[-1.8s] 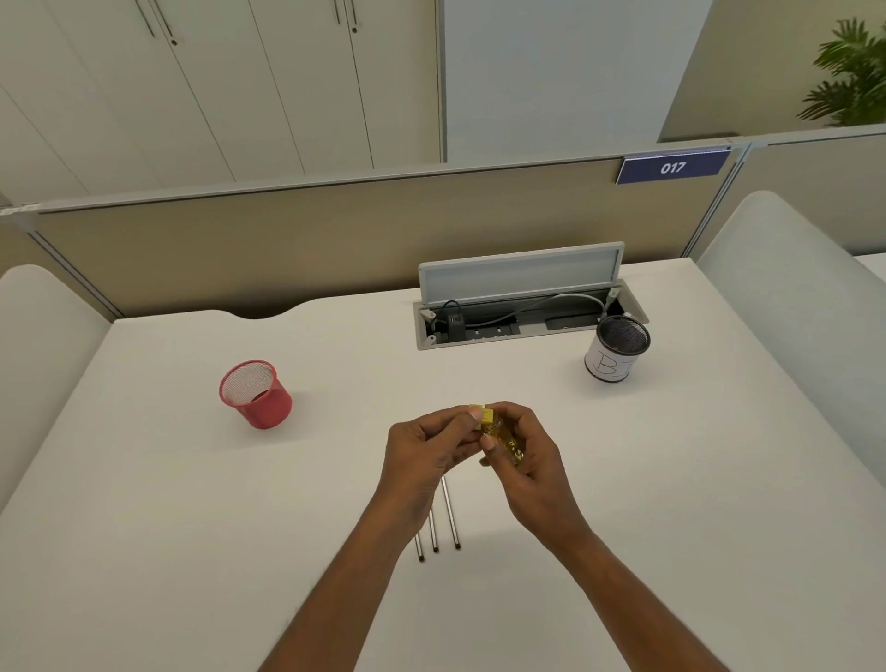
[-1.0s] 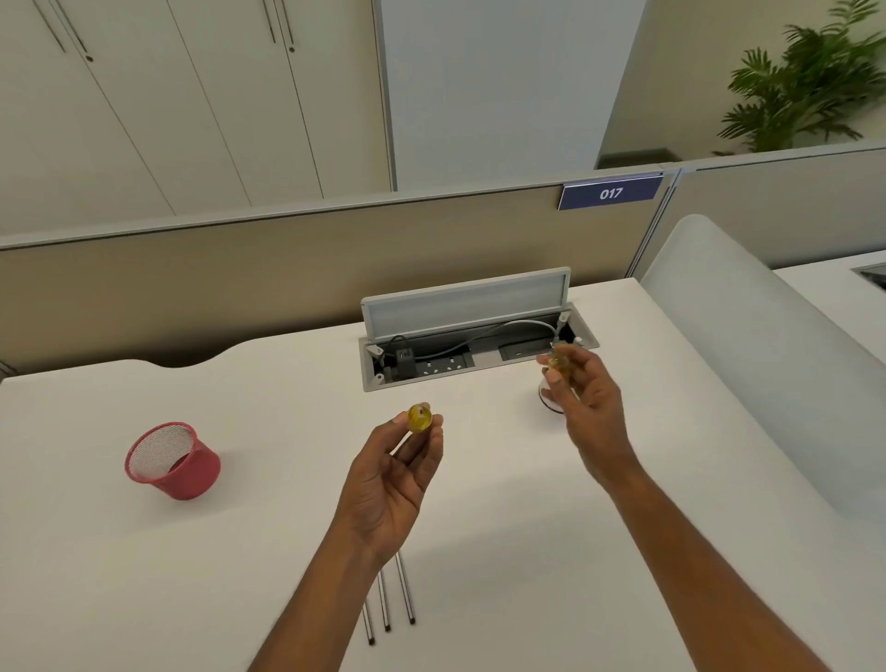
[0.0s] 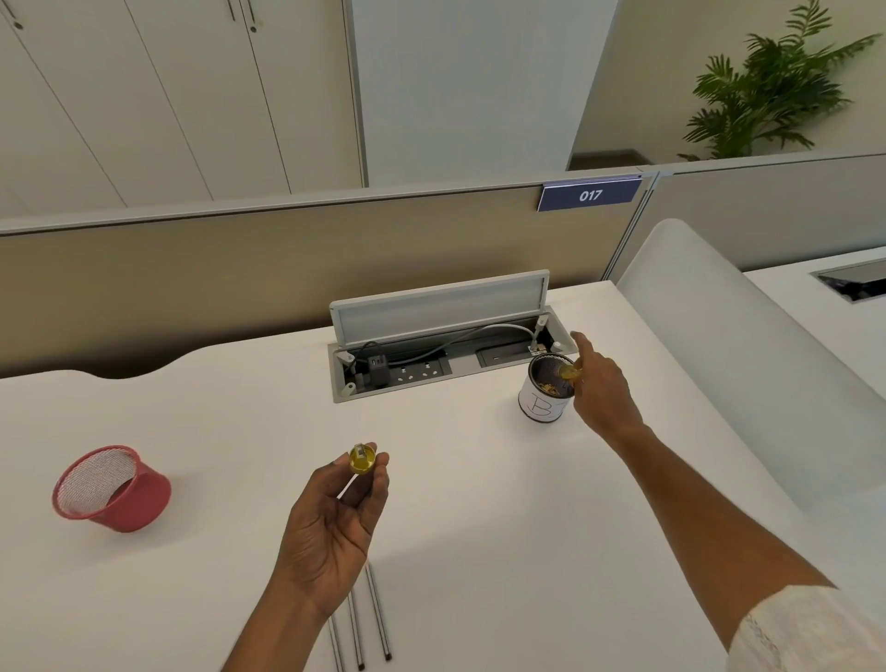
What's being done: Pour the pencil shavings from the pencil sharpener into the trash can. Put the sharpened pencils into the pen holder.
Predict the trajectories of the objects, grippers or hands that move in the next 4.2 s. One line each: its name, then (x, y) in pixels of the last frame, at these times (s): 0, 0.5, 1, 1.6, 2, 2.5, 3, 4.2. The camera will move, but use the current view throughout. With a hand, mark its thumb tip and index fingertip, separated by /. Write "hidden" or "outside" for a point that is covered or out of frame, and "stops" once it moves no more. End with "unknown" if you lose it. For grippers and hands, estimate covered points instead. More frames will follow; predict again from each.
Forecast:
yellow sharpener cap: (363, 457) (359, 460) (359, 462) (357, 470) (351, 477) (310, 481) (228, 529) (188, 639)
clear yellow sharpener barrel: (570, 373) (567, 373) (572, 374) (574, 373) (569, 370) (419, 432) (311, 525) (228, 628)
left hand: (359, 473)/(375, 452) (354, 465)/(371, 455) (355, 468)/(371, 462) (358, 481)/(371, 468) (350, 496)/(366, 469) (301, 491)/(318, 478) (197, 544)/(231, 516) (158, 635)/(197, 625)
right hand: (584, 386)/(574, 339) (582, 377)/(568, 342) (588, 379)/(570, 353) (585, 382)/(572, 356) (561, 378)/(566, 355) (413, 450)/(413, 414) (308, 548)/(298, 512) (225, 644)/(210, 606)

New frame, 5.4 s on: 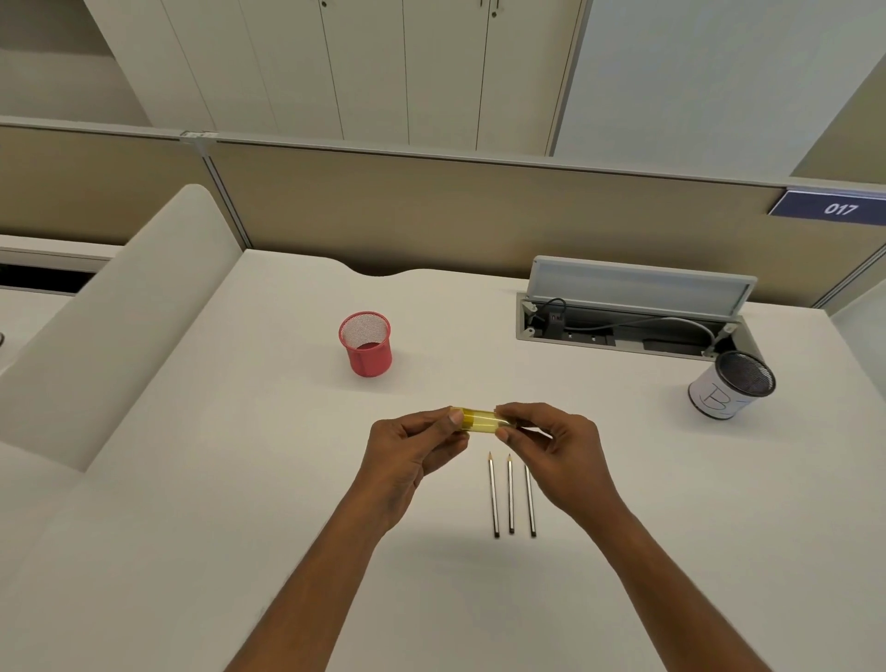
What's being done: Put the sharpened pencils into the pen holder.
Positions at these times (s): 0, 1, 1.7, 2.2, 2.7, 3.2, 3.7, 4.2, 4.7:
yellow sharpener cap: (464, 420) (422, 387) (402, 387) stops
clear yellow sharpener barrel: (487, 423) (444, 390) (423, 392) stops
striped pencil: (493, 495) (493, 495) (493, 495) (493, 495) (493, 495) (493, 495) (493, 495) (491, 495) (488, 469)
left hand: (456, 417)/(462, 410) (411, 381)/(411, 379) (407, 402)/(395, 387) (413, 404)/(394, 389) (409, 404)/(388, 389) (408, 398)/(391, 382) (430, 434)/(417, 413) (414, 447)/(399, 418) (409, 442)/(392, 412)
right hand: (503, 433)/(501, 412) (454, 400)/(454, 380) (439, 397)/(433, 387) (440, 396)/(436, 381) (443, 400)/(443, 385) (491, 406)/(492, 400) (514, 456)/(516, 453) (489, 477)/(494, 482) (498, 479)/(497, 482)

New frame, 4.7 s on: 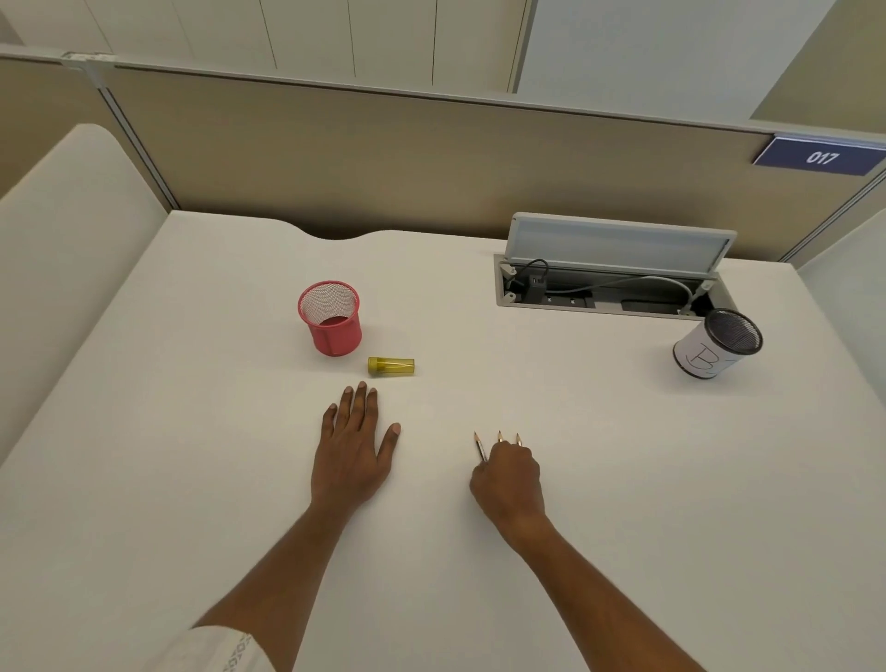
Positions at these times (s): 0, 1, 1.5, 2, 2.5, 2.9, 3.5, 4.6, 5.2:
striped pencil: (480, 450) (333, 262) (310, 292) (308, 305) stops
striped pencil: (500, 436) (500, 436) (500, 436) (500, 436) (500, 436) (500, 436) (504, 469) (287, 235) (297, 295)
right hand: (492, 461)/(490, 463) (341, 262)/(338, 253) (322, 294)/(315, 290) (322, 308)/(325, 295) (331, 285)/(332, 274) (450, 360)/(454, 359) (499, 446)/(519, 458) (299, 246)/(303, 252) (303, 295)/(309, 300)

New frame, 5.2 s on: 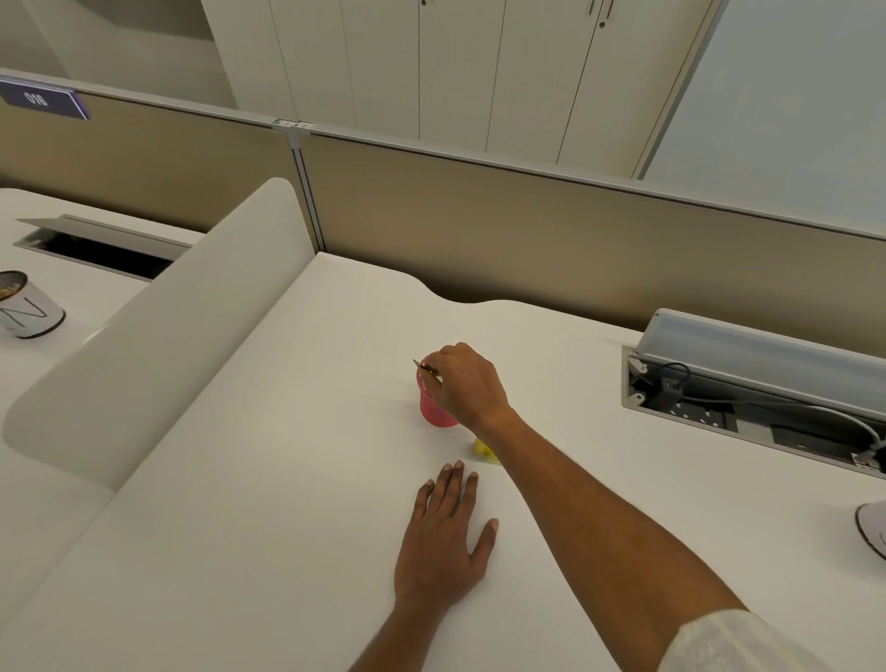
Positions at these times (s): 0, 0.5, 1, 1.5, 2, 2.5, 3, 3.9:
striped pencil: (428, 370) (429, 376) (431, 382) (433, 388) (435, 394) (435, 394) (435, 394) hidden
striped pencil: outside outside outside outside (666, 659) (629, 597) (507, 361) (428, 365)
right hand: (428, 365)/(431, 369) (436, 375)/(436, 367) (479, 391)/(476, 386) (586, 503)/(591, 498) (631, 600)/(655, 624) (597, 555)/(602, 574) (485, 359)/(486, 344) (444, 369)/(437, 357)

